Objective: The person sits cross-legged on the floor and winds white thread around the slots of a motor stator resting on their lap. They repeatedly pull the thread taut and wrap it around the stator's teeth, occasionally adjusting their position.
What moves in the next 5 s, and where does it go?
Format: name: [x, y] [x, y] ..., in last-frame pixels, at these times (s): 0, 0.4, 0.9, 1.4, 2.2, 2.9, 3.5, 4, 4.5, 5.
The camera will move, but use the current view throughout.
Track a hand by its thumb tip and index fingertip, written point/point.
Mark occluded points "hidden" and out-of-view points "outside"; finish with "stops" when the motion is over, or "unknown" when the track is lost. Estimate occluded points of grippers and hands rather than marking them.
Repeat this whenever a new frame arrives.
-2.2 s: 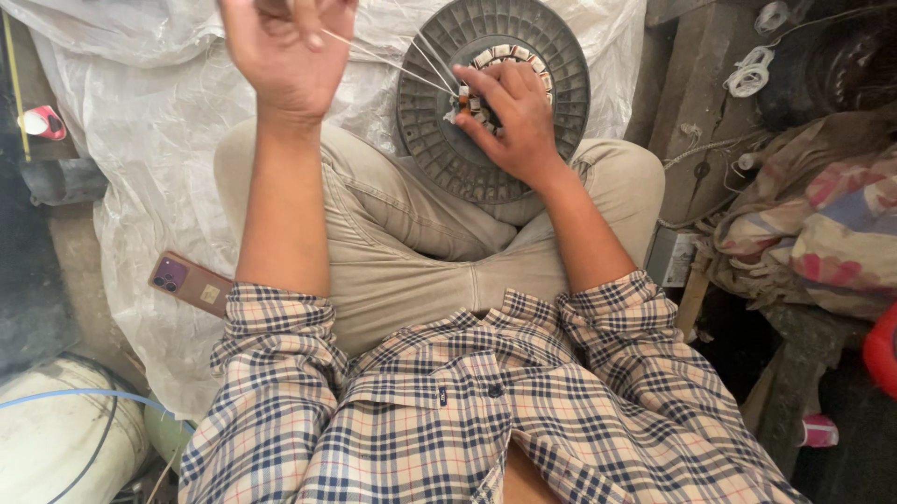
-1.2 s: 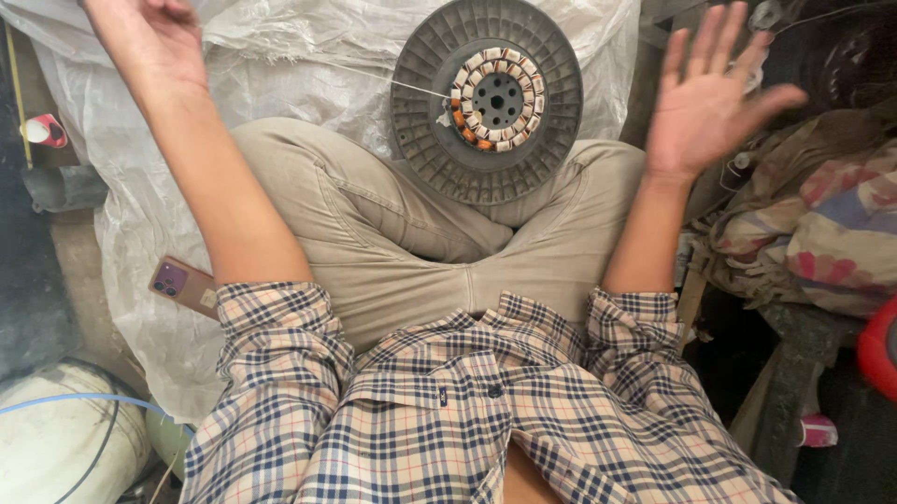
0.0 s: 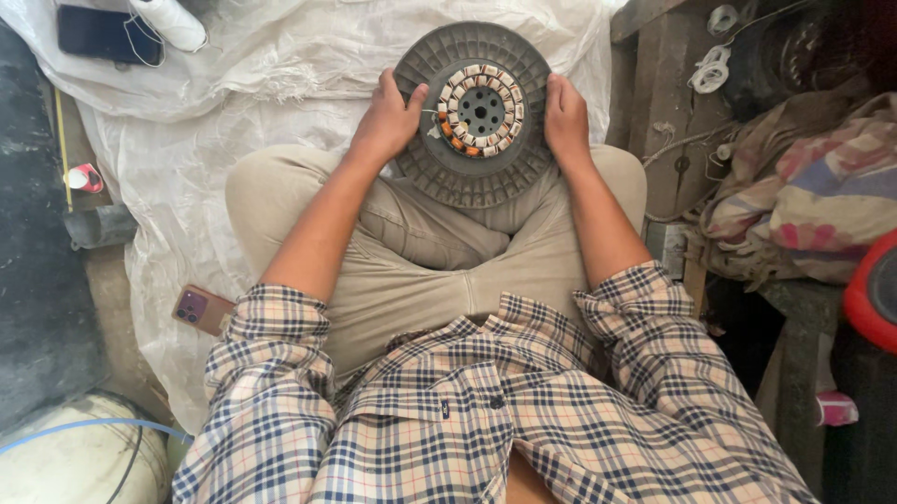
motor stator with white and copper coils: [481, 109] [478, 68] [466, 93] [509, 149] stops
large dark grey plastic spool: [474, 116] [471, 87] [461, 101] [489, 145] stops
left hand: [431, 90]/[388, 70] [404, 51]/[369, 21] [408, 67]/[361, 32] [419, 96]/[363, 52] [446, 228]/[439, 213] [437, 145]/[436, 155] [430, 130]/[424, 124] [479, 219]/[462, 227] [436, 324]/[423, 323] [425, 258]/[414, 239]
right hand: [555, 79]/[548, 91] [567, 78]/[562, 49] [555, 85]/[554, 58] [585, 87]/[583, 78] [487, 153]/[503, 121] [568, 325]/[566, 256] [684, 336]/[699, 279] [765, 474]/[782, 415] [707, 497]/[717, 429] [724, 480]/[741, 414]

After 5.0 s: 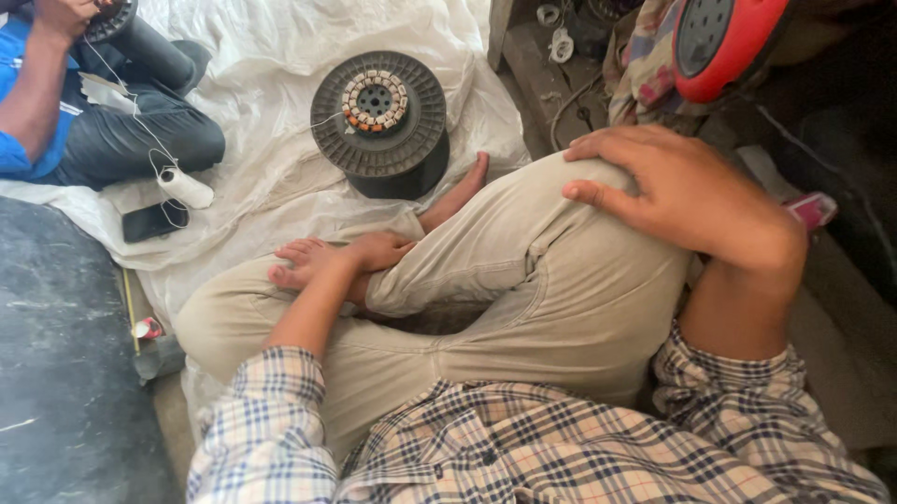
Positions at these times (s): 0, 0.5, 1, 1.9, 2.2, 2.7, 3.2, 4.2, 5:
left hand: [413, 251]/[408, 249] [402, 244]/[390, 259] [406, 236]/[393, 265] [415, 246]/[409, 273] [413, 246]/[409, 267] [459, 335]/[444, 319] [447, 344]/[438, 340] [447, 307]/[439, 308] [371, 143]/[368, 141]
right hand: [574, 192]/[573, 152] [585, 153]/[586, 121] [595, 156]/[592, 125] [572, 112]/[574, 101] [568, 103]/[573, 98] [613, 135]/[623, 131] [599, 146]/[614, 144] [521, 125]/[528, 122] [441, 130]/[434, 98]

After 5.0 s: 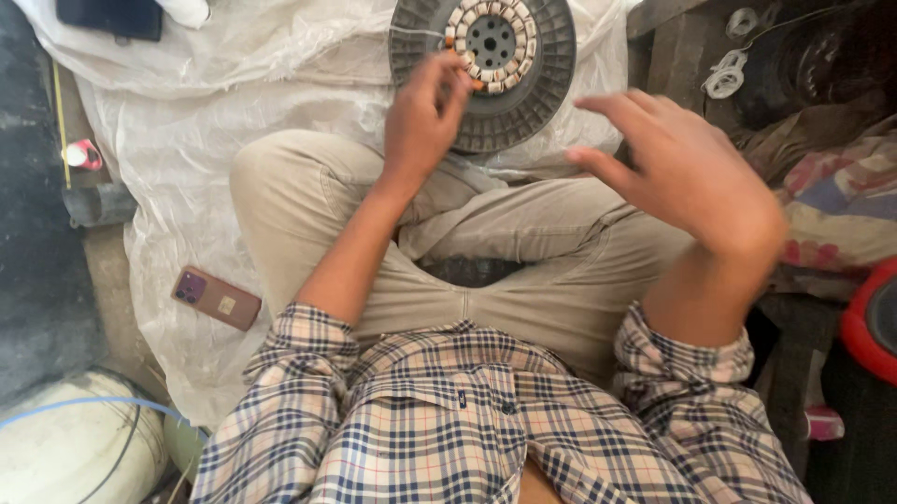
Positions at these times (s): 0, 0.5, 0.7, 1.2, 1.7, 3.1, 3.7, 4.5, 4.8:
motor stator with white and copper coils: [491, 41] [474, 58] [477, 60] [482, 73] [490, 62] [475, 74] [465, 68] stops
large dark grey plastic spool: [482, 59] [465, 72] [467, 77] [471, 88] [480, 80] [469, 89] [451, 69] stops
white thread: [416, 31] [416, 31] [416, 31] [416, 31] [416, 31] [416, 31] [416, 31] [375, 37] [359, 40]
left hand: [463, 80]/[456, 67] [351, 51]/[363, 49] [362, 52]/[366, 48] [372, 61]/[381, 57] [411, 61]/[368, 63] [398, 66]/[358, 50] [401, 54]/[391, 16] [412, 29]/[409, 25] [422, 78]/[417, 67]
right hand: [579, 164]/[589, 106] [542, 29]/[564, 2] [560, 22]/[558, 25] [555, 40]/[562, 31] [559, 57]/[553, 57] [539, 49]/[547, 35] [537, 34]/[558, 16] [424, 104]/outside [427, 121]/[457, 7]

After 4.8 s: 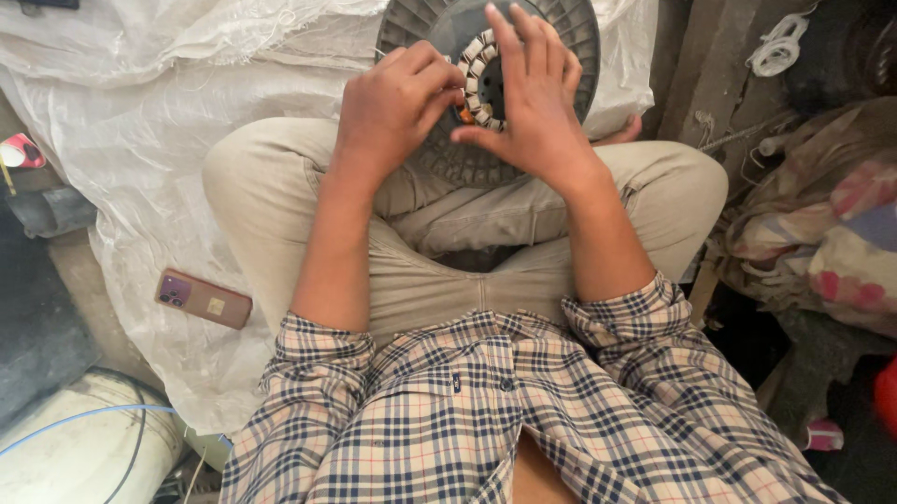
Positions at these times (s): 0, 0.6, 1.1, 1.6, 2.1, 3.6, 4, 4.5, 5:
white thread: [380, 53] [386, 58] [384, 62] [444, 139] [403, 99] [439, 98] [463, 94] [462, 106] [439, 103]
left hand: [453, 96]/[448, 84] [455, 94]/[454, 69] [460, 85]/[446, 84] [306, 40]/[359, 141] [3, 86]/[31, 61] [444, 88]/[443, 64] [472, 90]/[456, 80] [472, 116]/[449, 113] [393, 53]/[413, 109]
right hand: [456, 136]/[498, 14] [484, 110]/[485, 72] [463, 98]/[466, 79] [563, 153]/[540, 164] [867, 115]/[832, 132] [485, 77]/[483, 60] [489, 73]/[491, 57] [468, 90]/[479, 85] [462, 110]/[478, 113]

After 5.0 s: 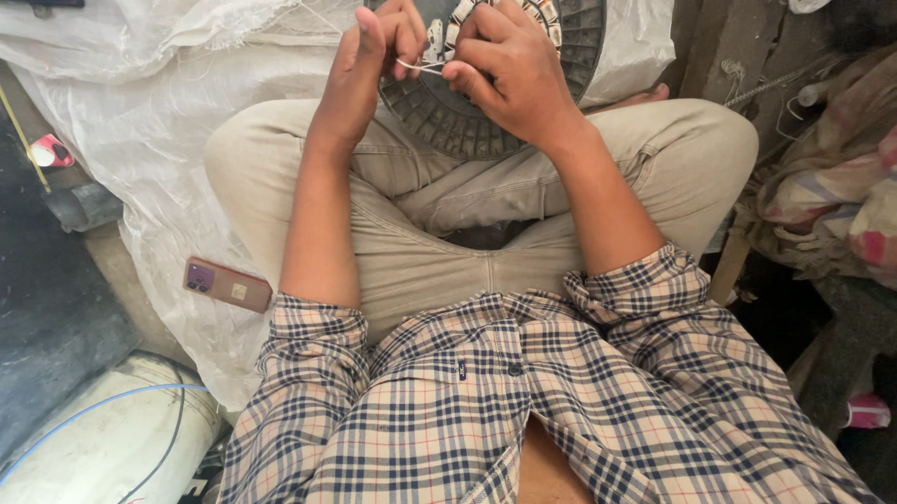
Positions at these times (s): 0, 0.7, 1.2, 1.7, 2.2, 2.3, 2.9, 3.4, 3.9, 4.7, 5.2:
white thread: [419, 67] [377, 36] [383, 50] [388, 62] [430, 64] [436, 68] [447, 54] [466, 50] [464, 55] [456, 63] [470, 85]
left hand: [355, 14]/[393, 76] [93, 24]/[170, 69] unknown
right hand: [445, 74]/[466, 76] [750, 4]/[664, 59] unknown

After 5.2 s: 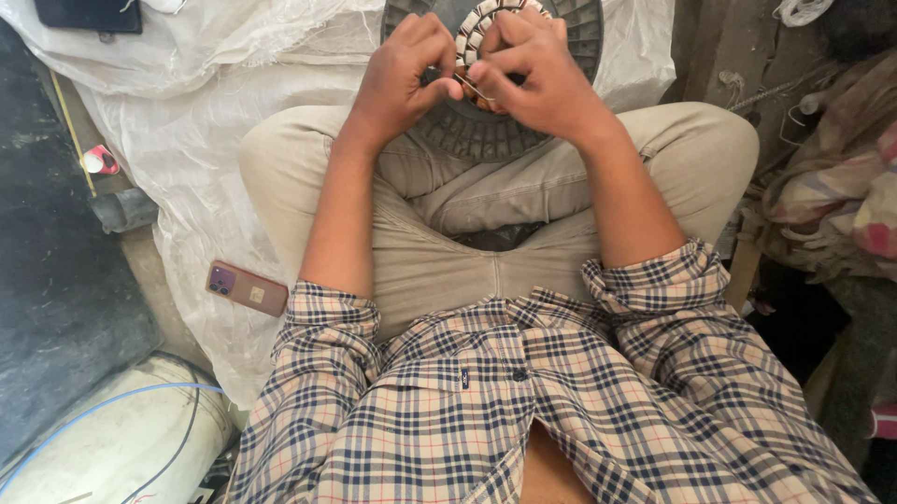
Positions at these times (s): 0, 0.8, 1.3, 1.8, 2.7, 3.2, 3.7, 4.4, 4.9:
white thread: [469, 87] [394, 68] [412, 73] [455, 56] [370, 99] [416, 47] [423, 67] [355, 60] [386, 71]
left hand: [469, 94]/[442, 74] [139, 38]/[201, 63] [246, 7]/[229, 31] [403, 47]/[413, 53] [236, 8]/[262, 35] [160, 21]/[185, 41] [389, 39]/[383, 12] [207, 5]/[217, 33] [312, 18]/[241, 8]
right hand: [474, 78]/[495, 92] [549, 127]/[562, 140] [621, 19]/[590, 46] [493, 74]/[504, 88] [455, 168]/[448, 174] [644, 55]/[624, 82] [512, 75]/[514, 100] outside/[592, 24] [463, 75]/[444, 35]

